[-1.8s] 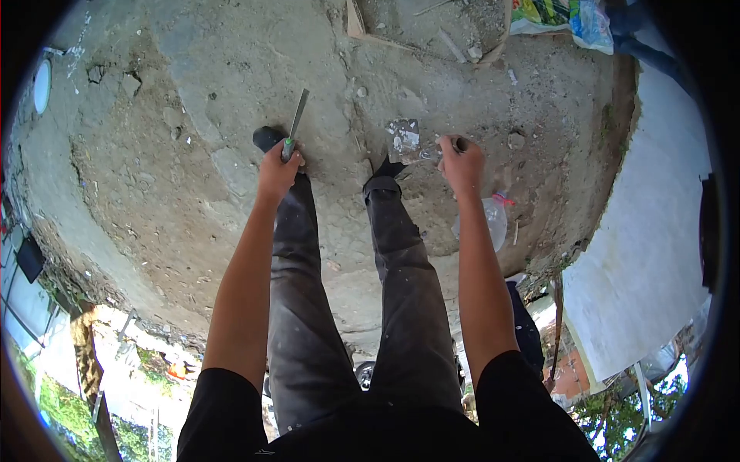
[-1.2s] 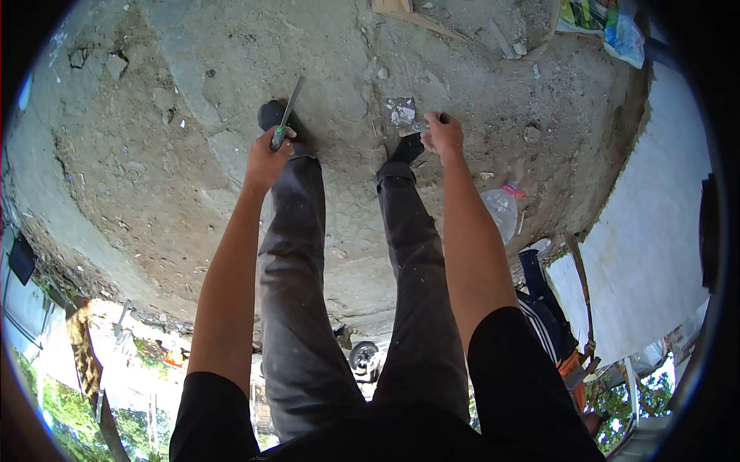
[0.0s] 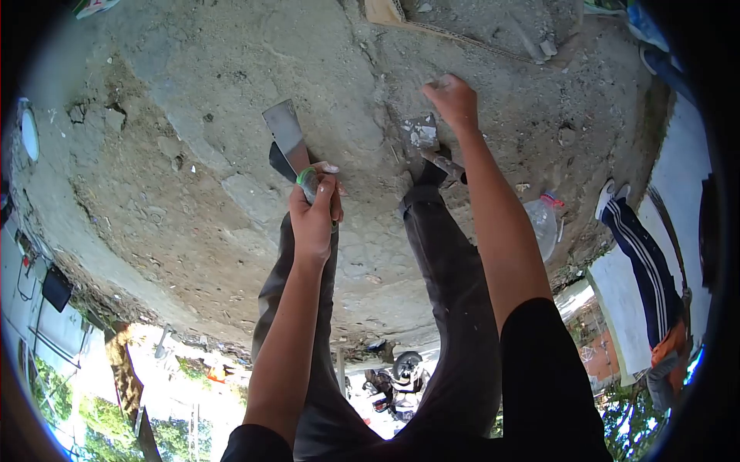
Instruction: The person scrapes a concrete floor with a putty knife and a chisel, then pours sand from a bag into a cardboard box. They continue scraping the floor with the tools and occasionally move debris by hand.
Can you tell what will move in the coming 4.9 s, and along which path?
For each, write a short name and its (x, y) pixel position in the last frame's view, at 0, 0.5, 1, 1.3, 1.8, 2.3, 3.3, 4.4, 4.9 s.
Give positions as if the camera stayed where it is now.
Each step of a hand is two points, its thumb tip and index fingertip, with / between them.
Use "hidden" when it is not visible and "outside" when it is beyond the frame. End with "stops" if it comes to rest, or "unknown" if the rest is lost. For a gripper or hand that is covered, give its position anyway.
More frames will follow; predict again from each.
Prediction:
putty knife with green handle: (298, 162) (251, 170) (294, 151) (297, 149) (287, 147) (276, 148) (278, 136) (300, 134) (249, 187)
small hoe-like metal scraper with tubular handle: (435, 157) (435, 157) (433, 156) (430, 154) (426, 141) (433, 127) (445, 120) (425, 81) (495, 135)
left hand: (329, 178)/(333, 171) (292, 167)/(297, 165) (328, 163)/(329, 155) (333, 157)/(339, 152) (325, 154)/(330, 149) (313, 154)/(317, 149) (311, 142)/(314, 140) (329, 147)/(334, 139) (263, 214)/(266, 204)
right hand: (428, 88)/(440, 87) (330, 222)/(333, 207) (456, 186)/(453, 169) (441, 174)/(450, 158) (441, 157)/(445, 146) (448, 131)/(446, 128) (461, 111)/(456, 109) (443, 87)/(439, 83) (573, 191)/(565, 183)

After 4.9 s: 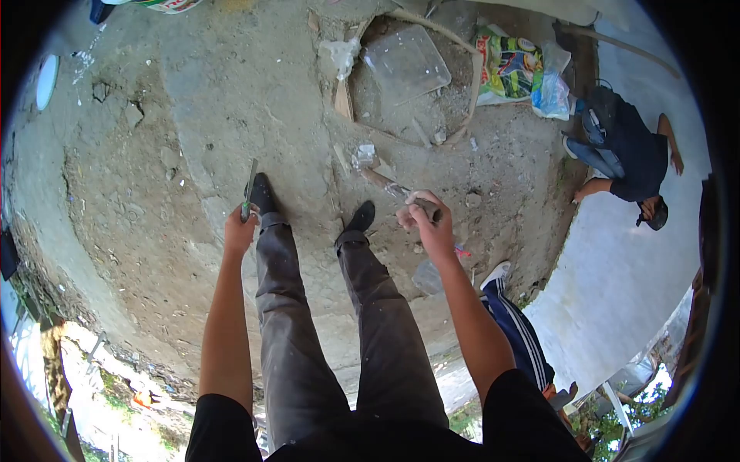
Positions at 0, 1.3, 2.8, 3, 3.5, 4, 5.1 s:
putty knife with green handle: (249, 196) (261, 213) (286, 206) (276, 203) (279, 211) (211, 198) (229, 223)
small hoe-like metal scraper with tubular handle: (391, 187) (397, 96) (373, 159) (359, 147) (361, 172) (446, 216) (394, 124)
left hand: (254, 214)/(256, 209) (264, 226)/(261, 217) (302, 212)/(305, 211) (293, 209)/(294, 207) (293, 221)/(295, 217) (231, 211)/(234, 204) (246, 237)/(249, 227)
right hand: (414, 203)/(409, 200) (371, 80)/(405, 86) (384, 152)/(383, 154) (372, 138)/(371, 141) (375, 182)/(372, 179) (459, 228)/(455, 225) (378, 119)/(394, 103)

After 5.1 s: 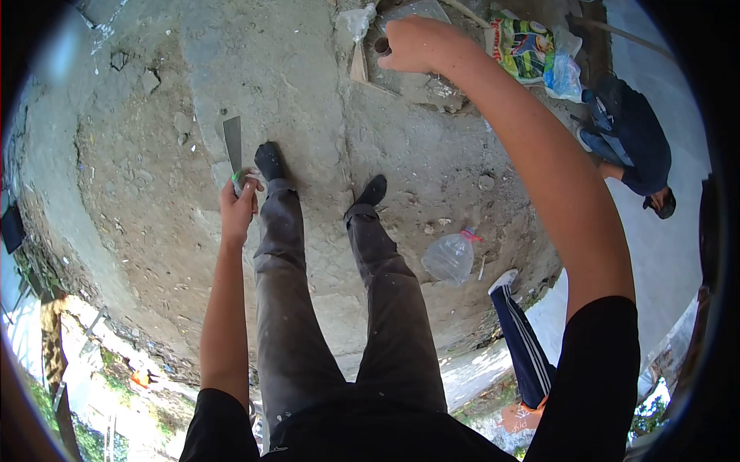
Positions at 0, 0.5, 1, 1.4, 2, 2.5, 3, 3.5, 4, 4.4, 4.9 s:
putty knife with green handle: (236, 165) (261, 159) (310, 165) (301, 155) (278, 144) (284, 143) (292, 151) (292, 176) (265, 163) (270, 172) (268, 157)
small hoe-like metal scraper with tubular handle: (407, 64) (465, 92) (399, 177) (384, 157) (371, 121) (374, 114) (377, 109) (402, 138) (489, 145) (457, 55) (415, 13)
left hand: (252, 181)/(256, 172) (278, 174)/(282, 167) (325, 177)/(327, 173) (317, 163)/(319, 160) (296, 148)/(297, 145) (302, 148)/(303, 145) (310, 157)/(311, 153) (310, 188)/(310, 184) (289, 178)/(290, 173) (291, 186)/(294, 184) (282, 178)/(285, 174)
right hand: (391, 57)/(407, 47) (465, 96)/(478, 94) (408, 178)/(405, 180) (392, 156)/(390, 158) (385, 110)/(385, 115) (393, 103)/(389, 108) (397, 102)/(394, 106) (417, 144)/(414, 144) (505, 160)/(499, 158) (448, 52)/(454, 55) (413, 19)/(420, 21)

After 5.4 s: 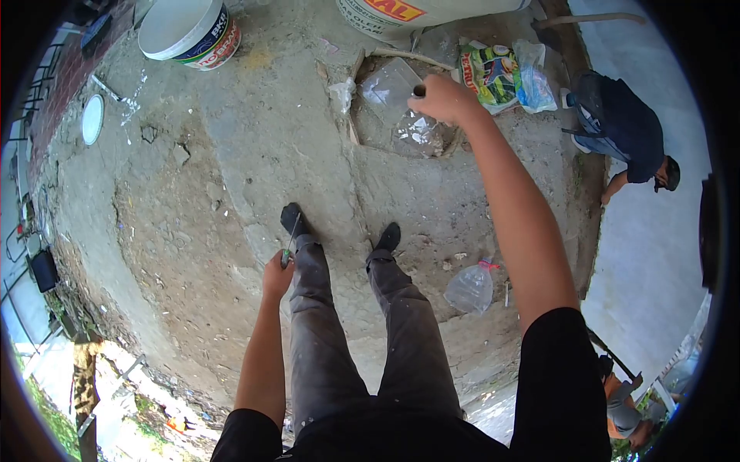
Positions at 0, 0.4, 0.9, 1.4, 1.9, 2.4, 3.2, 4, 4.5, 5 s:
putty knife with green handle: (290, 243) (313, 247) (346, 260) (334, 263) (328, 262) (299, 271) (283, 286) (265, 274) (270, 274) (297, 234)
small hoe-like metal scraper with tubular handle: (420, 115) (461, 208) (429, 225) (403, 178) (389, 176) (415, 204) (347, 106) (356, 114) (385, 240) (374, 203)
left hand: (290, 261)/(290, 257) (317, 266)/(319, 260) (357, 271)/(358, 267) (347, 269)/(347, 265) (341, 267)/(342, 263) (312, 281)/(313, 275) (294, 296)/(295, 290) (272, 288)/(273, 281) (278, 284)/(280, 278) (300, 249)/(302, 243)
right hand: (418, 105)/(430, 108) (485, 228)/(480, 226) (432, 224)/(434, 223) (406, 170)/(408, 175) (398, 170)/(398, 173) (431, 209)/(429, 206) (327, 96)/(346, 80) (330, 91)/(354, 84) (398, 226)/(402, 237) (378, 205)/(380, 209)

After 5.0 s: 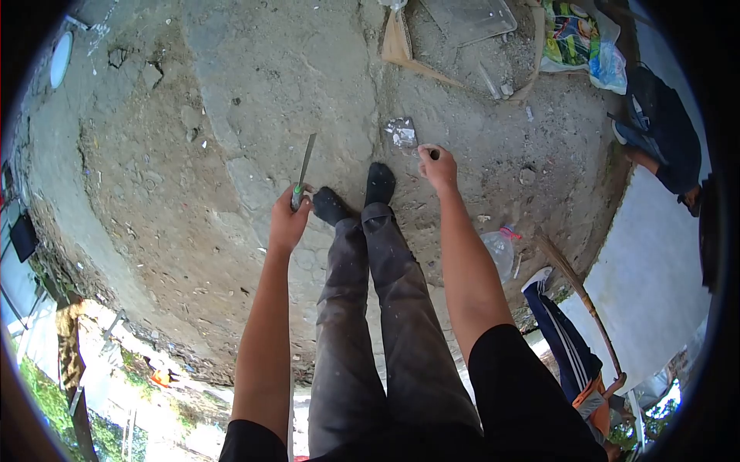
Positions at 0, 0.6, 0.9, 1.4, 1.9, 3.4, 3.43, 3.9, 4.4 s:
putty knife with green handle: (302, 178) (286, 194) (285, 191) (285, 189) (293, 202) (147, 374) (135, 375) (235, 411) (295, 421)
small hoe-like metal scraper with tubular handle: (414, 143) (419, 118) (411, 96) (411, 96) (442, 131) (613, 197) (616, 194) (618, 153) (649, 100)
left hand: (306, 201)/(309, 192) (293, 213)/(296, 205) (292, 210)/(295, 202) (290, 208)/(295, 199) (297, 225)/(300, 214) (167, 399)/(173, 384) (158, 403)/(165, 386) (253, 423)/(271, 409) (314, 429)/(327, 417)
right hand: (420, 146)/(420, 152) (432, 102)/(434, 112) (423, 80)/(425, 87) (433, 86)/(431, 93) (465, 142)/(459, 139) (630, 209)/(619, 206) (630, 207)/(621, 204) (627, 156)/(619, 155) (656, 103)/(647, 100)

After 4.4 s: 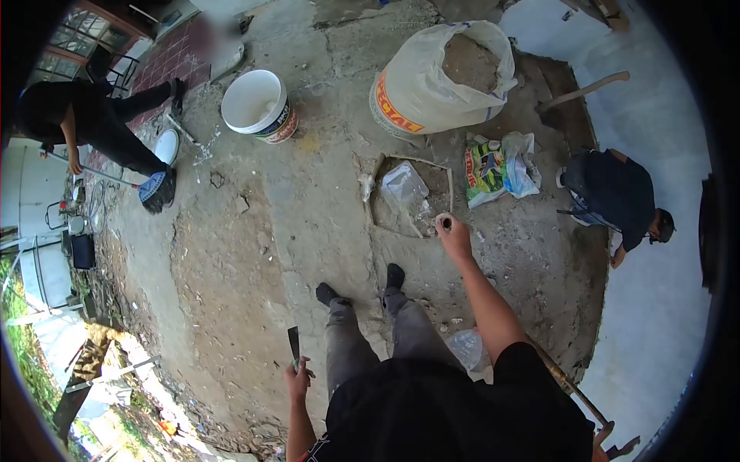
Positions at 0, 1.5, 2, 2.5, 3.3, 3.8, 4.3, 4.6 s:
putty knife with green handle: (296, 355) (340, 326) (337, 302) (347, 286) (265, 248) (264, 209) (287, 209) (286, 208)
small hoe-like metal scraper with tubular handle: (436, 221) (368, 190) (402, 227) (412, 237) (378, 230) (338, 172) (360, 141) (346, 139)
left hand: (302, 357)/(310, 361) (346, 319)/(349, 328) (344, 304)/(351, 314) (354, 288)/(358, 300) (271, 249)/(274, 261) (270, 210)/(274, 219) (291, 209)/(295, 217) (290, 208)/(294, 215)
right hand: (438, 220)/(440, 220) (345, 192)/(360, 185) (444, 218)/(435, 222) (449, 232)/(442, 235) (378, 253)/(373, 255) (335, 189)/(343, 193) (360, 150)/(369, 152) (348, 148)/(352, 157)

